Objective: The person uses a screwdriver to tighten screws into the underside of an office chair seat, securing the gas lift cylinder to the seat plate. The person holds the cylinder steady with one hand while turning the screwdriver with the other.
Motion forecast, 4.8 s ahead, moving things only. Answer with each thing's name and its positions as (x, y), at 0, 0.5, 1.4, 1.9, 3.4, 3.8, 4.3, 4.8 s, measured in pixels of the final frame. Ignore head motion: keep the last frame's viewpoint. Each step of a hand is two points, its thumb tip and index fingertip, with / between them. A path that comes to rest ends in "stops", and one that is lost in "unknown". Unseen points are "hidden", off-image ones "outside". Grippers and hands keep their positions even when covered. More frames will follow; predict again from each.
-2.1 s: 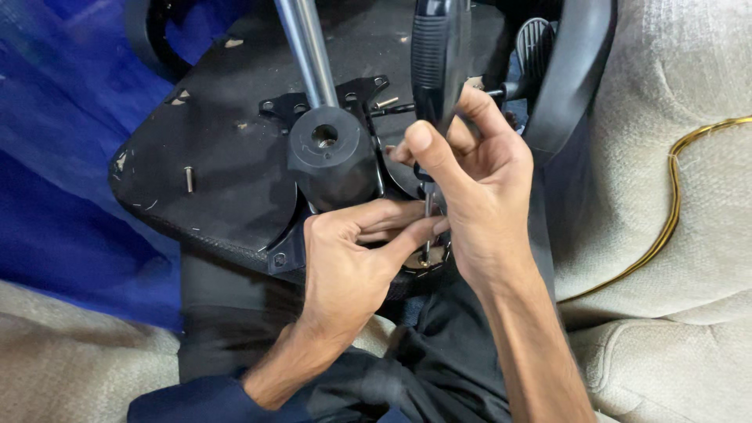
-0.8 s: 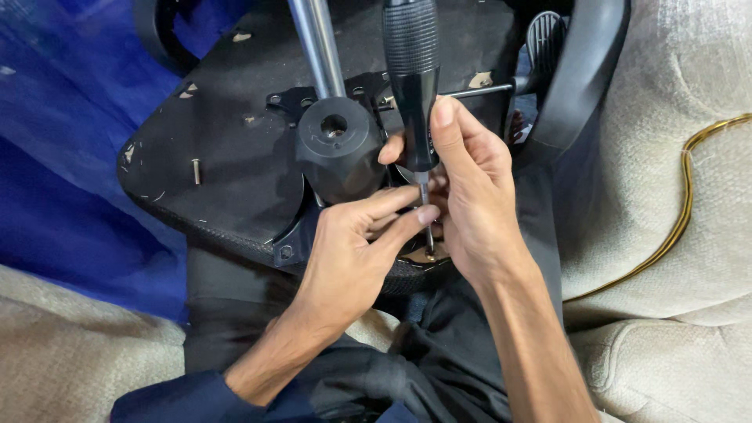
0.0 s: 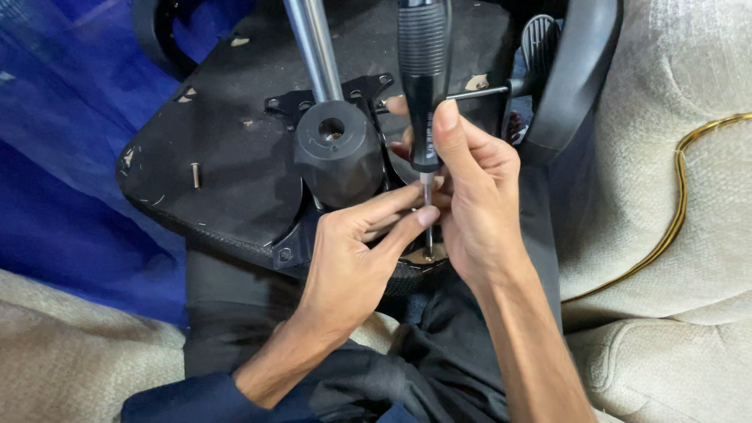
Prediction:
black-handled screwdriver: (424, 115) (423, 114) (415, 112) (399, 116) (418, 111) (417, 111) (414, 106) (409, 104)
black office chair seat with gas lift: (334, 125) (334, 125) (334, 125) (334, 125) (346, 127) (348, 125) stops
small brass screw: (429, 257) (430, 260) (433, 259) (431, 257) (420, 240) stops
left hand: (429, 217)/(433, 182) (435, 218)/(437, 198) (435, 207)/(438, 184) (425, 202)/(438, 195) (366, 184)/(295, 152) (363, 182)/(292, 149) (351, 177)/(290, 134) (351, 178)/(291, 136)
right hand: (451, 110)/(404, 113) (412, 129)/(401, 104) (396, 129)/(413, 79) (414, 134)/(401, 102) (404, 144)/(403, 90) (407, 137)/(400, 85) (406, 129)/(399, 73) (403, 125)/(391, 74)

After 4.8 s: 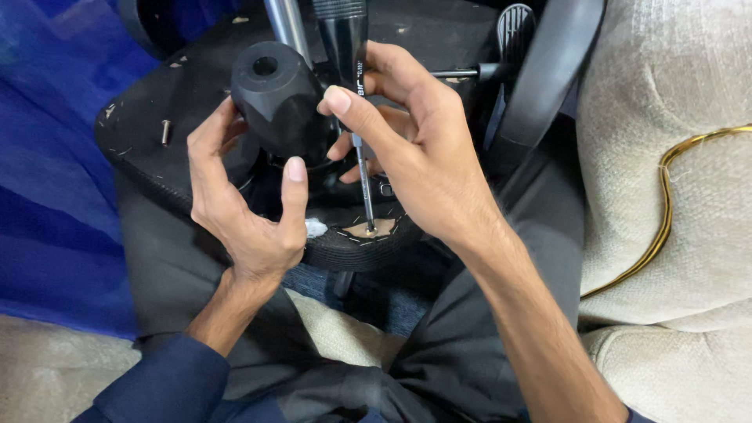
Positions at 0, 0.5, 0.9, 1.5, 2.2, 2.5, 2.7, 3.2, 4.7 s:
black-handled screwdriver: (349, 82) (345, 85) (343, 88) (351, 94) (344, 87) (352, 84) (351, 83) (329, 85) (350, 88)
small brass screw: (371, 231) (371, 231) (371, 231) (361, 235) (364, 235) (364, 237) (364, 237) (354, 235) (361, 237)
left hand: (298, 161)/(233, 111) (311, 153)/(230, 103) (329, 176)/(316, 154) (359, 174)/(371, 161) (362, 175)/(364, 175) (360, 179)/(384, 178) (367, 186)/(381, 181) (352, 185)/(360, 170) (360, 191)/(357, 181)
right hand: (334, 102)/(336, 52) (333, 103)/(327, 66) (331, 128)/(334, 65) (360, 119)/(336, 81) (340, 109)/(340, 71) (363, 95)/(320, 90) (377, 89)/(328, 80) (328, 113)/(323, 74) (340, 113)/(323, 90)

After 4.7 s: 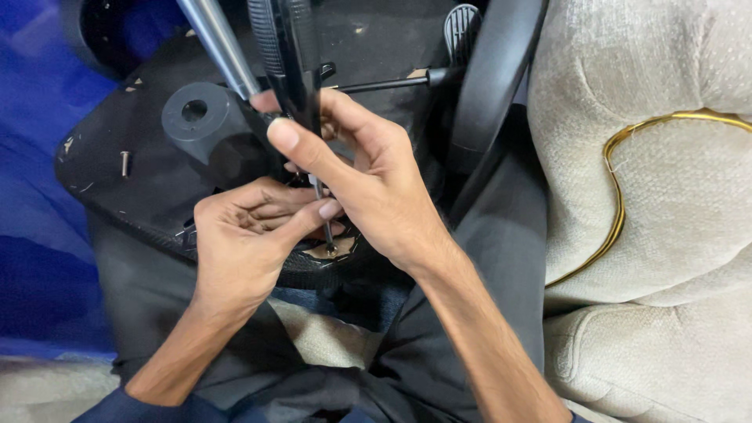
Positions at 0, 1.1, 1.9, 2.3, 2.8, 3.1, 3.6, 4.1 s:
black-handled screwdriver: (300, 106) (301, 112) (296, 110) (282, 110) (283, 108) (290, 106) (273, 113) (283, 110)
left hand: (326, 205)/(323, 195) (323, 201)/(328, 189) (329, 200)/(332, 185) (317, 187)/(338, 186) (312, 185)/(333, 176) (319, 190)/(331, 175) (315, 200)/(332, 179) (328, 202)/(329, 190)
right hand: (285, 136)/(269, 112) (285, 147)/(284, 108) (285, 142)/(290, 97) (294, 122)/(265, 115) (280, 105)/(276, 129) (288, 95)/(259, 86) (283, 116)/(256, 108) (279, 109)/(256, 100)

